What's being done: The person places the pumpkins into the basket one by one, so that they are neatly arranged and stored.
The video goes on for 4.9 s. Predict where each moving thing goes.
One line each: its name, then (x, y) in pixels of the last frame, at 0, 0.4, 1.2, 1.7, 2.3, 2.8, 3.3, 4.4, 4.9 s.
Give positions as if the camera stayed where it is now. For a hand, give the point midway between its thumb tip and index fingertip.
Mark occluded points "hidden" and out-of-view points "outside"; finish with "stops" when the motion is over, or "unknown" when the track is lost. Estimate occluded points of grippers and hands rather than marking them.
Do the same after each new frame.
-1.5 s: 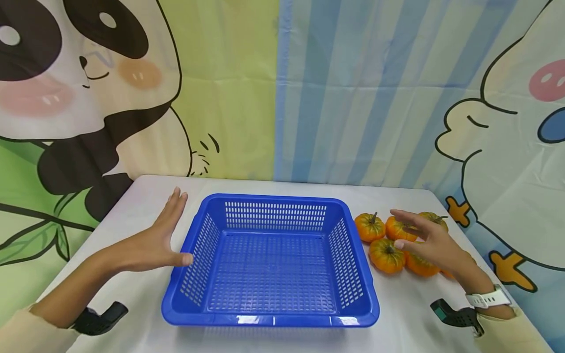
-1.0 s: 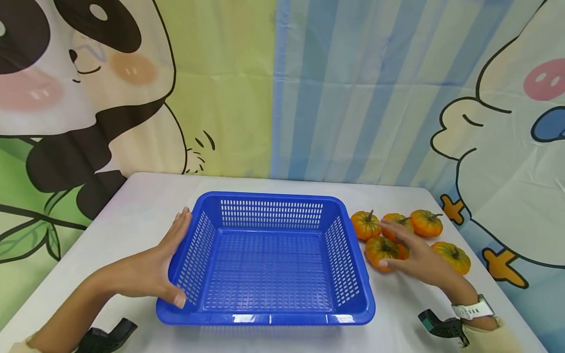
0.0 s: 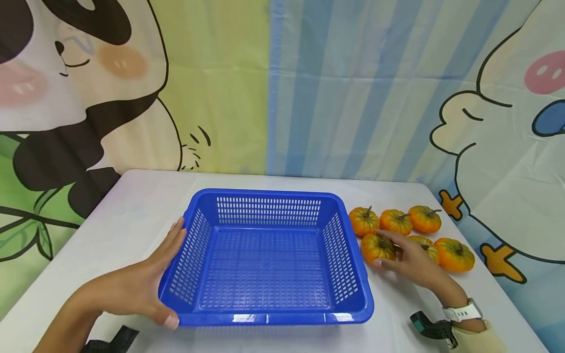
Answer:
small orange pumpkin: (378, 249) (377, 248) (370, 218) (339, 208) (295, 200) (267, 205) (241, 221) (218, 236) (222, 235)
right hand: (374, 249) (375, 245) (371, 215) (339, 204) (292, 196) (260, 203) (232, 219) (208, 234) (213, 234)

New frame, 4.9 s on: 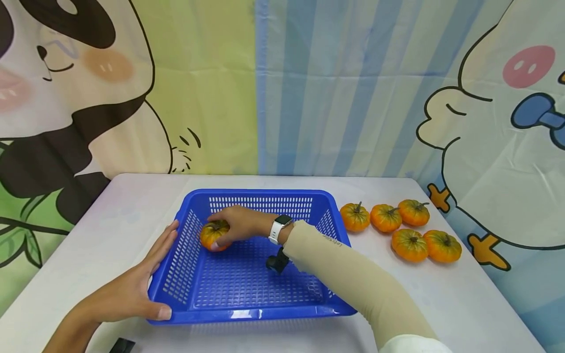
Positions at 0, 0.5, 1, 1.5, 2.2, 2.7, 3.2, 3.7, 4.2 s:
right hand: (206, 235) (203, 235) (205, 220) (224, 206) (288, 197) (319, 196) (351, 189) (360, 194) (355, 203)

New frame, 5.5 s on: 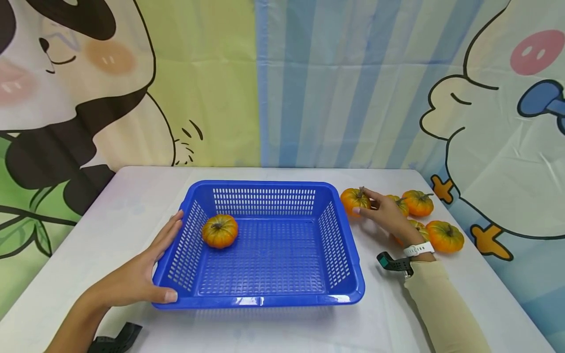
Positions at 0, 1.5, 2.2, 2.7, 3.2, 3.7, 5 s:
small orange pumpkin: (355, 202) (338, 174) (306, 175) (282, 187) (266, 198) (257, 204) (254, 227)
right hand: (357, 198) (341, 170) (307, 172) (281, 184) (263, 196) (252, 201) (249, 225)

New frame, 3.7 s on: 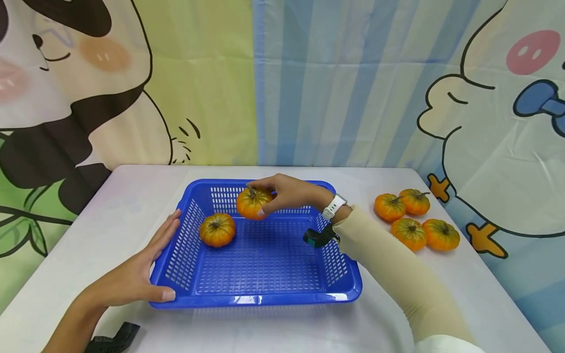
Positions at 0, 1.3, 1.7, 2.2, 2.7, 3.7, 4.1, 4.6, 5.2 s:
small orange pumpkin: (254, 203) (251, 226) (251, 227) (255, 228) stops
right hand: (250, 200) (246, 224) (246, 225) (246, 222) (249, 204) (285, 183) (310, 185) (345, 198) (385, 212)

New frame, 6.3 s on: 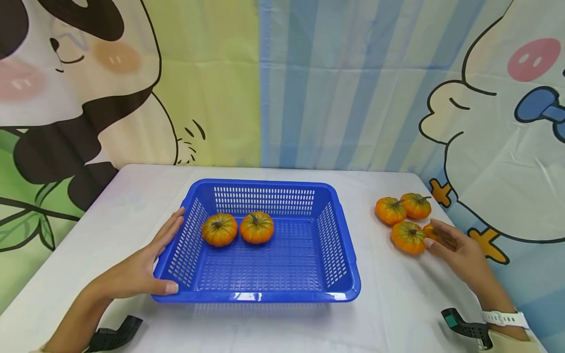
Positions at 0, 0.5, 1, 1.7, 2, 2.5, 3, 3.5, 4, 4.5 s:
small orange pumpkin: (409, 237) (409, 237) (403, 237) (398, 238) (398, 236) (392, 220) (367, 209) (351, 201) (331, 195) (314, 193)
right hand: (427, 232) (419, 233) (409, 231) (401, 235) (402, 233) (398, 218) (374, 205) (359, 196) (337, 191) (320, 187)

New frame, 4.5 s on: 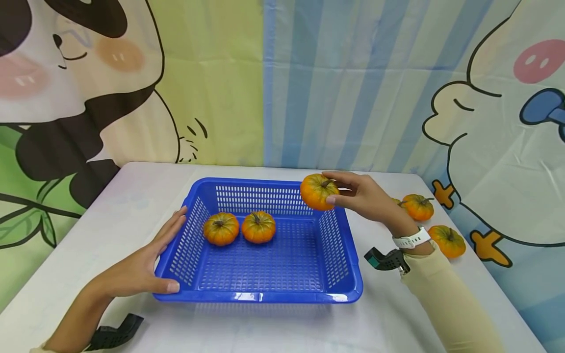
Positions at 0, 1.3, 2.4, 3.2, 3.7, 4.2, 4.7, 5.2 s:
small orange pumpkin: (319, 192) (284, 208) (287, 218) (290, 225) (290, 227) (294, 230) stops
right hand: (323, 187) (282, 203) (282, 213) (284, 220) (284, 224) (282, 211) (295, 197) (316, 192)

